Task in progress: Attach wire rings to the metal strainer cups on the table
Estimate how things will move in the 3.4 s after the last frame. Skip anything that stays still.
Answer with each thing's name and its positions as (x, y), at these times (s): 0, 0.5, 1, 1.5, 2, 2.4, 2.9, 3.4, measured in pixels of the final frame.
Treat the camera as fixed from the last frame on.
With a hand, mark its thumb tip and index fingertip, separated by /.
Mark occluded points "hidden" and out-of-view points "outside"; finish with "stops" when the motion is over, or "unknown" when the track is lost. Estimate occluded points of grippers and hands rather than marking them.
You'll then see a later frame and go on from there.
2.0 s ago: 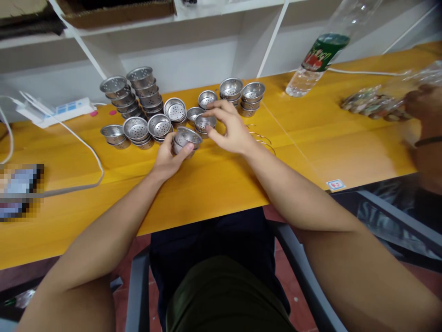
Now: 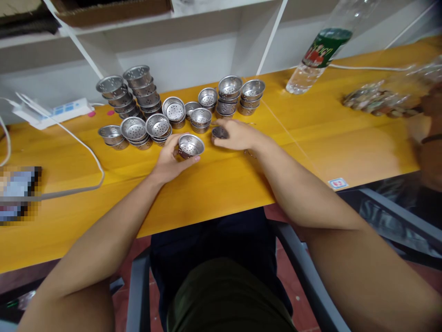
perforated steel strainer cup: (190, 147) (187, 144) (194, 150) (195, 151) stops
perforated steel strainer cup: (200, 117) (200, 117) (200, 119) (182, 136) (200, 138) (205, 121) (202, 128) (203, 131)
perforated steel strainer cup: (201, 127) (201, 127) (201, 129) (184, 147) (187, 148) (186, 140) (187, 135) (189, 134)
left hand: (201, 159)/(190, 138) (195, 157)/(183, 135) (197, 162)/(190, 140) (200, 156)/(181, 127) (204, 162)/(188, 131) (198, 156)/(175, 124) (194, 151)/(177, 125) (192, 148)/(179, 126)
right hand: (213, 142)/(209, 127) (213, 136)/(216, 119) (203, 126)/(200, 124) (191, 152)/(196, 140) (192, 155)/(185, 121) (195, 134)/(195, 104) (198, 139)/(192, 121) (192, 149)/(184, 117)

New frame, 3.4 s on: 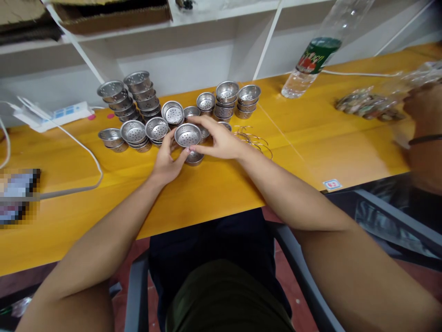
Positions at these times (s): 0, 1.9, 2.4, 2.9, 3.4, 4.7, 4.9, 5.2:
perforated steel strainer cup: (195, 156) (186, 148) (189, 150) (192, 153) (194, 154) (189, 150) stops
perforated steel strainer cup: (188, 136) (200, 123) stops
thin wire ring: hidden (243, 129) (236, 102) (203, 137) (199, 138) (191, 147) stops
left hand: (191, 150)/(178, 129) (191, 161)/(182, 137) (198, 163)/(186, 138) (202, 167)/(192, 141) (203, 168)/(194, 142) (201, 163)/(190, 141) stops
right hand: (190, 152)/(182, 121) (247, 126)/(252, 125) (233, 93)/(238, 97) (200, 144)/(207, 138) (197, 139)/(198, 138) (192, 146)/(192, 144) (191, 146)/(188, 146) (190, 147)/(187, 146)

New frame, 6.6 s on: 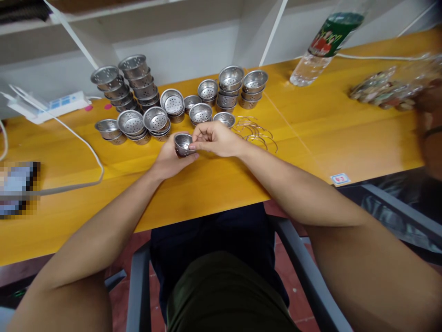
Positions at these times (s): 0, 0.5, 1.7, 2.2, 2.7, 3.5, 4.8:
perforated steel strainer cup: (184, 144) (184, 143) (182, 135) (182, 132) (180, 123) stops
perforated steel strainer cup: (200, 113) (200, 113) (200, 113) (200, 113) (202, 116) (191, 126) (182, 137)
thin wire ring: (186, 146) (188, 144) (188, 139) (188, 133) hidden hidden hidden
left hand: (196, 156)/(187, 138) (197, 155)/(188, 137) (193, 148)/(178, 125) (191, 151)/(186, 129) (194, 155)/(194, 148) (199, 151)/(179, 119) (194, 149)/(178, 125)
right hand: (185, 154)/(195, 145) (189, 146)/(193, 142) (195, 144)/(191, 144) (197, 141)/(186, 132) (206, 126)/(204, 126) (197, 143)/(198, 135) unknown

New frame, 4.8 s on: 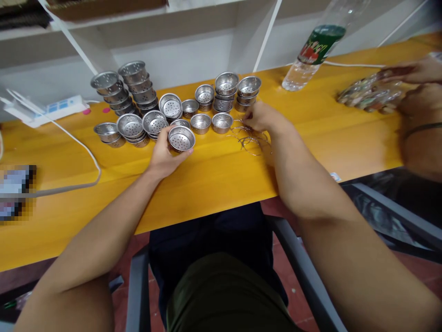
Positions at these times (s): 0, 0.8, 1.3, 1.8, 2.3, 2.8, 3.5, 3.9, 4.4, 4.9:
thin wire ring: hidden (243, 125) (246, 120) (214, 126) (196, 139) (200, 132) (194, 128) (190, 137) (189, 141) (186, 149)
left hand: (193, 152)/(177, 129) (193, 152)/(178, 129) (195, 153)/(179, 129) (198, 157)/(180, 132) (197, 158)/(177, 128) (197, 158)/(179, 131) (200, 159)/(181, 132) (198, 157)/(183, 133) (204, 161)/(185, 134) (200, 159)/(186, 139)

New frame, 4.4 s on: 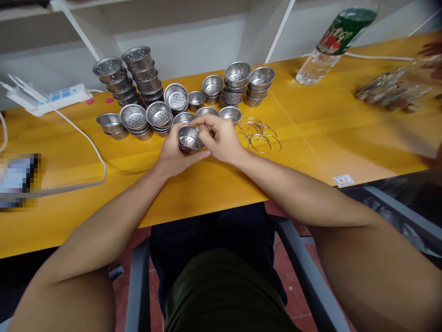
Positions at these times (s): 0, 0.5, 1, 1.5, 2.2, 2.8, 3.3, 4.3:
perforated steel strainer cup: (183, 118) (183, 118) (183, 118) (183, 118) (183, 118) (183, 118) (183, 118) (191, 114)
perforated steel strainer cup: (190, 138) (186, 140) (188, 139) (186, 139) (210, 92) (228, 78) (231, 77) (237, 74)
thin wire ring: (193, 135) (190, 143) (191, 142) (190, 139) (211, 92) (228, 78) hidden hidden
left hand: (208, 157)/(189, 128) (205, 154)/(190, 132) (207, 154)/(190, 130) (204, 153)/(188, 127) (198, 149)/(180, 120) (191, 143)/(182, 124) (191, 146)/(188, 132) (195, 148)/(195, 143)
right hand: (191, 129)/(187, 128) (196, 148)/(199, 141) (193, 151)/(200, 140) (194, 144)/(194, 133) (213, 116)/(211, 105) (227, 91)/(228, 92) unknown

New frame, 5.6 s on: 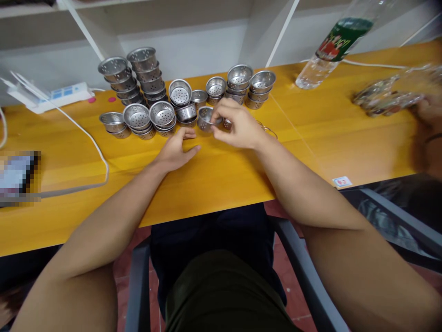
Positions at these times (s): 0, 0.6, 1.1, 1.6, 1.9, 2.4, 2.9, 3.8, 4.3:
perforated steel strainer cup: (207, 118) (192, 135) (192, 133) (195, 134) (192, 135) (194, 132) (195, 136) (190, 138) (194, 135)
thin wire ring: hidden (256, 126) (259, 118) (237, 109) (210, 125) (204, 127) (202, 129) (195, 137) (201, 136)
left hand: (200, 150)/(195, 134) (200, 149)/(188, 123) (200, 148)/(189, 120) (204, 150)/(190, 125) (207, 155)/(191, 125) (207, 150)/(193, 118) (210, 154)/(196, 122) (203, 143)/(195, 132) (207, 153)/(195, 121)
right hand: (202, 133)/(206, 127) (260, 122)/(260, 125) (265, 115)/(264, 117) (230, 103)/(229, 104) (201, 122)/(206, 120) (196, 130)/(201, 123) (197, 132)/(199, 128) (199, 145)/(198, 139) (199, 152)/(203, 140)

